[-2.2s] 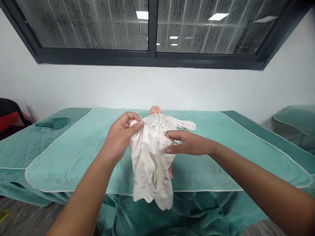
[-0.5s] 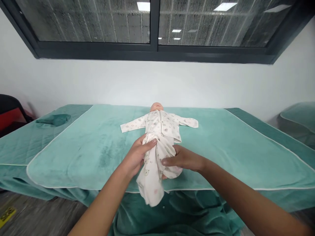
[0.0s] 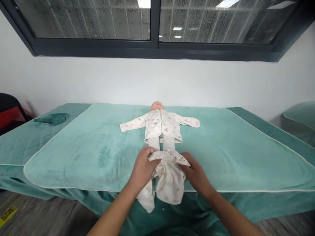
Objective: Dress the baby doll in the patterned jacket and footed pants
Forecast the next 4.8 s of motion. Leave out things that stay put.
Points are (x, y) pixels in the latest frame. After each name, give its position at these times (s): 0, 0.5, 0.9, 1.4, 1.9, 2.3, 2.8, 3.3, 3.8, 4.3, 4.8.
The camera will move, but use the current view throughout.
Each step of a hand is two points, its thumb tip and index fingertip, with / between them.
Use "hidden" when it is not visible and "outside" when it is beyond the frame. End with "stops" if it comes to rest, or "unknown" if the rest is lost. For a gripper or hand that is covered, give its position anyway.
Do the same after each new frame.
white patterned baby pants: (165, 178) (151, 153) (154, 144) (155, 139) (162, 138) (170, 162) (170, 171) (165, 153) (163, 146) (161, 141) (164, 141)
right hand: (177, 161)/(175, 161) (176, 126)/(179, 123) (171, 117)/(172, 116) (173, 123)/(171, 122) (164, 122)/(160, 116) (179, 141)/(174, 141) (179, 148)/(178, 153) (180, 135)/(181, 139) (177, 130)/(177, 132) (161, 124)/(163, 128) (163, 123)/(161, 124)

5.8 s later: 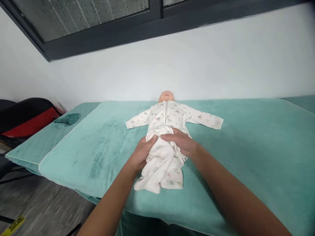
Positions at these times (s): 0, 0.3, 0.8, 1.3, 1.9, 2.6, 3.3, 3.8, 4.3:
white patterned baby pants: (162, 163) (162, 169) (164, 185) (166, 191) (165, 185) (155, 168) (161, 172) (155, 165) (159, 169)
left hand: (159, 135)/(161, 135) (153, 140)/(156, 139) (148, 179)/(147, 175) (153, 194)/(152, 194) (145, 176)/(147, 168) (144, 144)/(145, 144) (145, 165)/(144, 157) (144, 147)/(142, 142) (143, 164)/(145, 163)
right hand: (160, 137)/(154, 134) (157, 154)/(151, 148) (158, 159)/(161, 161) (159, 171)/(163, 169) (153, 167)/(161, 164) (154, 155)/(160, 153) (155, 149)/(155, 148) (156, 158)/(159, 155) (160, 146)/(160, 144)

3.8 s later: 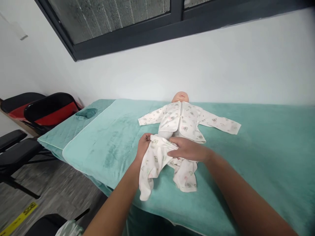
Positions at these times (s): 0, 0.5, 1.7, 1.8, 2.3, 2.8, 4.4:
white patterned baby pants: (165, 161) (169, 166) (170, 163) (171, 162) (173, 165) (174, 164) (173, 162)
white patterned baby jacket: (181, 120) (181, 120) (181, 120) (181, 120) (181, 120) (181, 120) (200, 120)
left hand: (157, 143)/(154, 138) (156, 158)/(157, 158) (154, 151)/(153, 159) (154, 147)/(154, 154) (164, 159)/(157, 152) (167, 153)/(160, 146) (145, 125)/(144, 125)
right hand: (169, 154)/(171, 152) (172, 144)/(172, 142) (170, 142)/(171, 144) (167, 144)/(171, 143) (172, 146)/(168, 142) (172, 145)/(168, 141) (236, 121)/(240, 122)

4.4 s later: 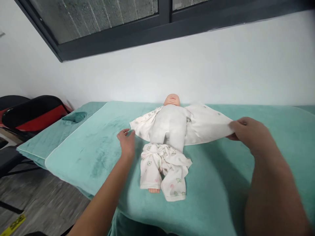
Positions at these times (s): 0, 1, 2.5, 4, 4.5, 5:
white patterned baby pants: (165, 168) (162, 175) (168, 161) (169, 162) (169, 159) (172, 162)
white patterned baby jacket: (191, 123) (173, 118) stops
left hand: (135, 131)/(134, 130) (148, 156)/(150, 153) (155, 123)/(162, 125) (156, 137)/(162, 125) (156, 126)/(158, 123) (157, 129)/(156, 124)
right hand: (225, 124)/(229, 125) (163, 166)/(165, 164) (183, 139)/(184, 138) (179, 134)/(181, 121) (182, 127)/(181, 119) (180, 126)/(180, 122)

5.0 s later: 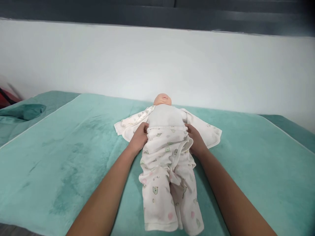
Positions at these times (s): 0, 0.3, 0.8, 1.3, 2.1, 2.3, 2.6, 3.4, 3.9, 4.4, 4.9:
white patterned baby pants: (170, 173) (170, 172) (170, 173) (168, 176) (164, 171) (165, 167) (165, 164) (168, 168) stops
left hand: (155, 135)/(153, 128) (160, 133)/(160, 128) (148, 128)/(149, 125) (156, 133)/(151, 133) (148, 124)/(145, 127) (147, 124)/(145, 127) (145, 123)/(142, 126) (152, 120)/(150, 123) (150, 123)/(149, 128) (147, 126)/(147, 127) (156, 121)/(152, 123)
right hand: (180, 131)/(179, 126) (176, 135)/(173, 129) (183, 133)/(183, 125) (179, 137)/(182, 134) (170, 124)/(172, 125) (168, 117)/(170, 119) (159, 111)/(163, 113) (182, 130)/(181, 127) (182, 127)/(178, 126) (187, 118)/(185, 121) (176, 121)/(179, 123)

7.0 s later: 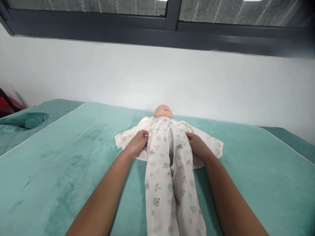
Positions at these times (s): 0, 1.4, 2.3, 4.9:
left hand: (150, 140)/(150, 136) (162, 144)/(161, 147) (156, 140)/(154, 139) (150, 131)/(151, 130)
right hand: (182, 141)/(178, 138) (180, 138)/(177, 134) (180, 136)/(176, 137) (175, 134)/(173, 134)

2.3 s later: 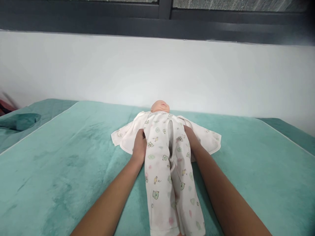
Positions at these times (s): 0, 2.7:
left hand: (153, 137)/(151, 135) (147, 127)/(148, 126)

